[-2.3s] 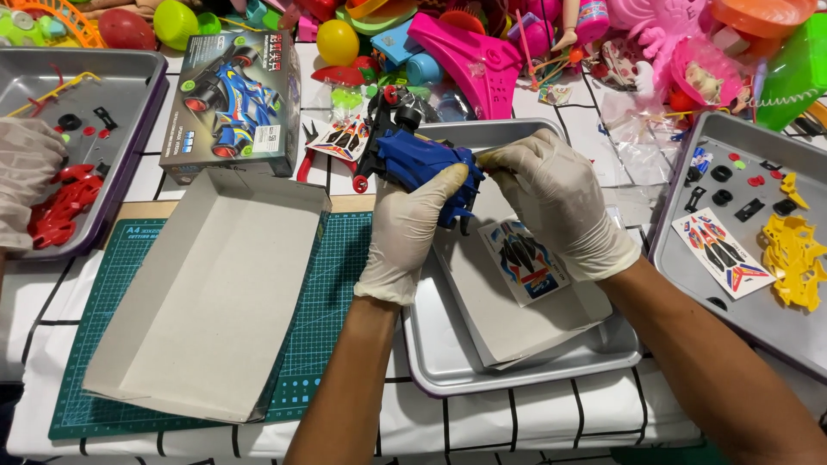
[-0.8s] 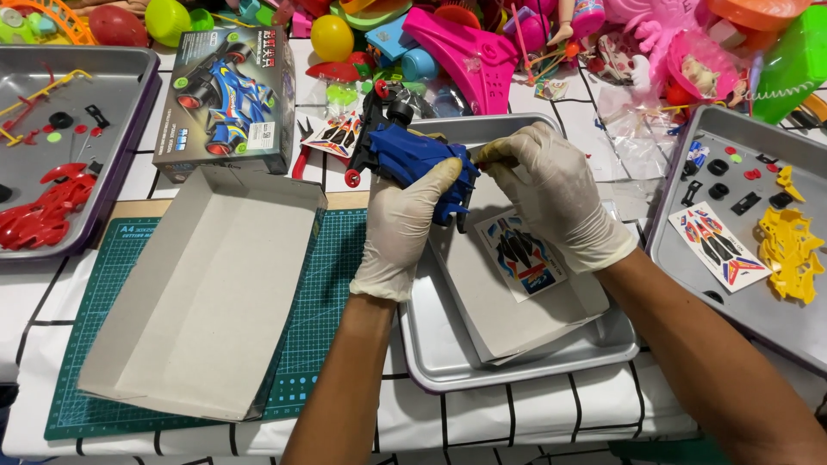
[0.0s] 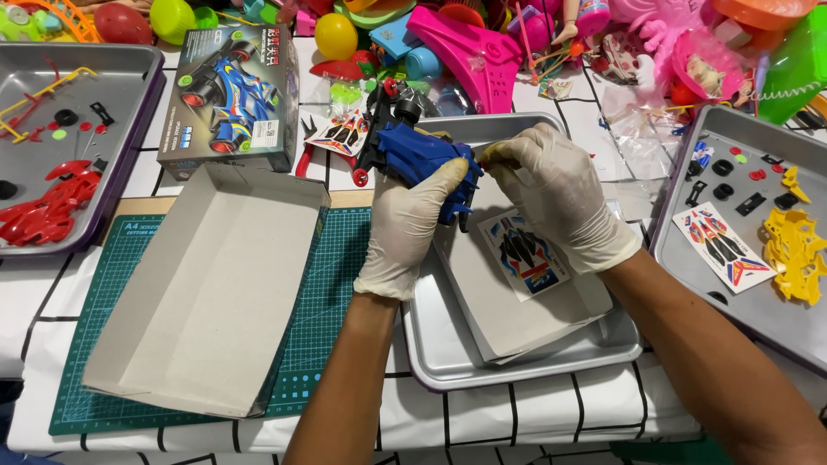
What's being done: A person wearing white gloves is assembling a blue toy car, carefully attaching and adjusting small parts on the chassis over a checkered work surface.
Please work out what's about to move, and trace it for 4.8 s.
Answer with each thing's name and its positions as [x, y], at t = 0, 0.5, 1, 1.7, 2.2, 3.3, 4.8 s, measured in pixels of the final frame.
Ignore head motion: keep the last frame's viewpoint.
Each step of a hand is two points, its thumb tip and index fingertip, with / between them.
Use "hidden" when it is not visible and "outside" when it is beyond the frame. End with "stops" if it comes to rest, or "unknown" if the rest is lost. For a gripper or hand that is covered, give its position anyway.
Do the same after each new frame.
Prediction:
left hand: [482, 173]/[441, 147] [475, 163]/[440, 136] [487, 162]/[443, 132] [486, 169]/[439, 131] [486, 171]/[438, 128] [488, 175]/[450, 136] [492, 169]/[468, 147]

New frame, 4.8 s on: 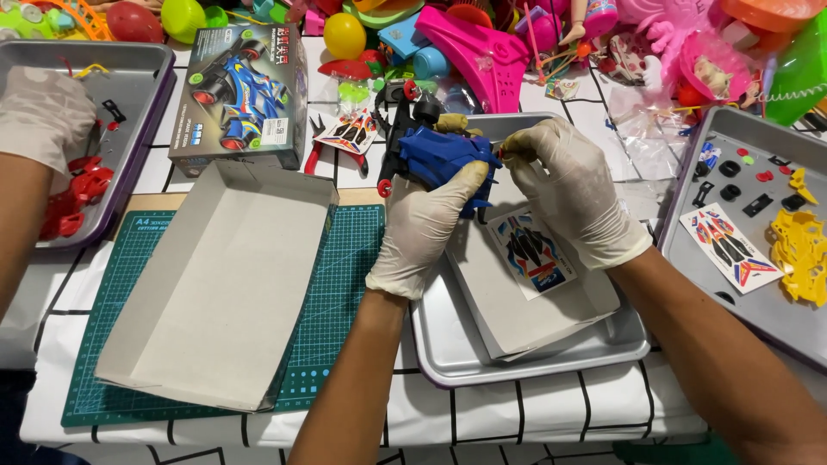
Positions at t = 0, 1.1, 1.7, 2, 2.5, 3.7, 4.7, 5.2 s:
blue toy car: [437, 155] [444, 160] [446, 160] [448, 161] stops
left hand: [503, 166]/[478, 144] [491, 170]/[489, 144] [500, 164]/[488, 147] [494, 169]/[494, 154] [490, 196]/[498, 161] [477, 194]/[490, 166] [479, 189]/[493, 164] [477, 186]/[491, 161]

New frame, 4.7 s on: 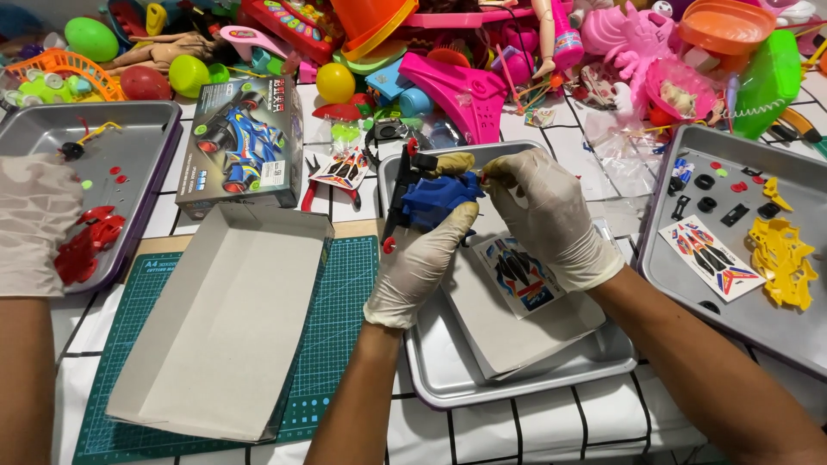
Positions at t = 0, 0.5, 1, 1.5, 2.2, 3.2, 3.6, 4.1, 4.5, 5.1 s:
left hand: [459, 217]/[471, 193] [457, 214]/[469, 191] [453, 212]/[464, 189] [451, 213]/[460, 190] [448, 209]/[455, 186] [447, 204]/[451, 182] [445, 202]/[449, 181] [444, 201]/[446, 181] [442, 200]/[442, 181] [439, 201]/[437, 181]

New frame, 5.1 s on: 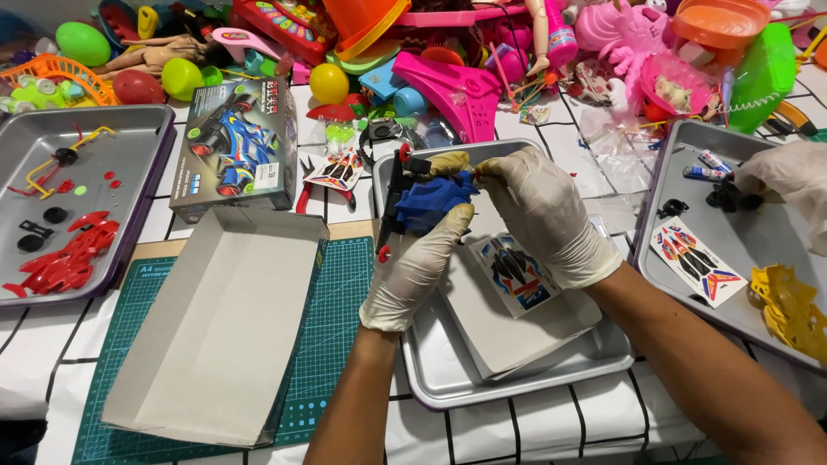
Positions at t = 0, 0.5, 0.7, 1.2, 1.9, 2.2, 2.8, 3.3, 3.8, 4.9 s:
left hand: [433, 200]/[431, 180] [429, 198]/[427, 181] [430, 196]/[427, 179] [427, 197]/[423, 182] [423, 195]/[419, 180] [421, 194]/[415, 180] [420, 191]/[413, 179] [417, 192]/[409, 181] [415, 191]/[406, 181] [410, 188]/[400, 180]

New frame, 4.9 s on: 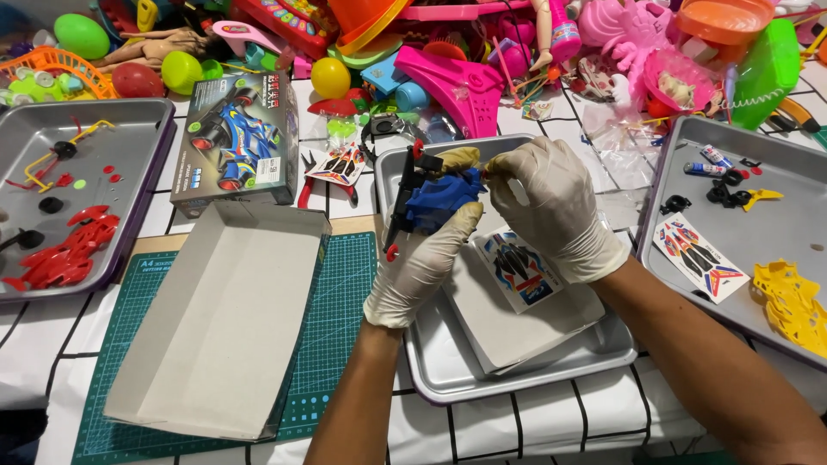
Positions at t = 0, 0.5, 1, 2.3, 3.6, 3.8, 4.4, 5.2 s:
blue toy car: [435, 198] [425, 193] [431, 194] [368, 178] [376, 174] [368, 177] [375, 177] [381, 176]
left hand: [414, 182]/[404, 175] [407, 179]/[397, 174] [406, 177]/[394, 173] [403, 134]/[363, 140] [396, 152]/[363, 145] [392, 141]/[363, 144] [412, 155]/[387, 146] [412, 168]/[405, 152]
right hand: [497, 166]/[495, 168] [491, 174]/[491, 170] [492, 171]/[491, 171] [457, 208]/[451, 191] [455, 211]/[455, 181] [498, 186]/[490, 170] [516, 193]/[512, 180] [507, 187]/[492, 188]

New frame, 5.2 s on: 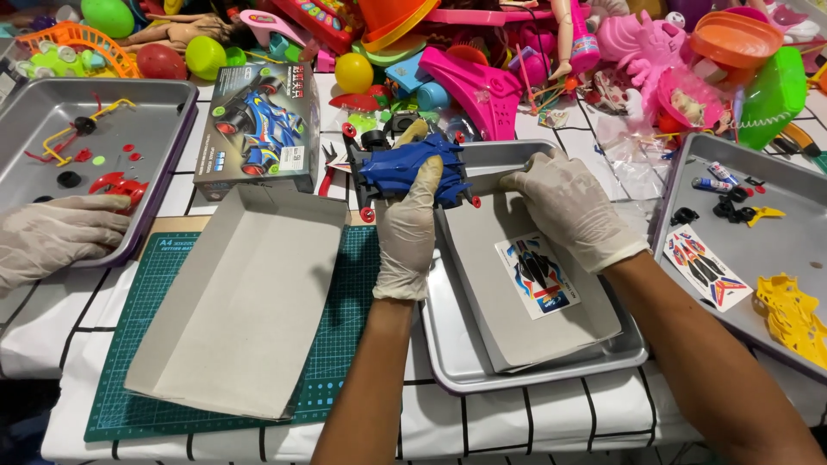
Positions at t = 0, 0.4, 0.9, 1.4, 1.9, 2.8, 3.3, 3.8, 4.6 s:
left hand: [440, 164]/[432, 149] [437, 169]/[432, 154] [442, 174]/[433, 161] [445, 173]/[435, 159] [455, 190]/[440, 169] [426, 140]/[440, 146] [435, 153]/[442, 156] [450, 171]/[443, 155] [450, 170]/[446, 146]
right hand: [524, 191]/[509, 191] [526, 186]/[502, 186] [528, 185]/[505, 192] [522, 195]/[502, 195] [512, 196]/[501, 195] [505, 185]/[501, 181] [500, 187]/[500, 183] stops

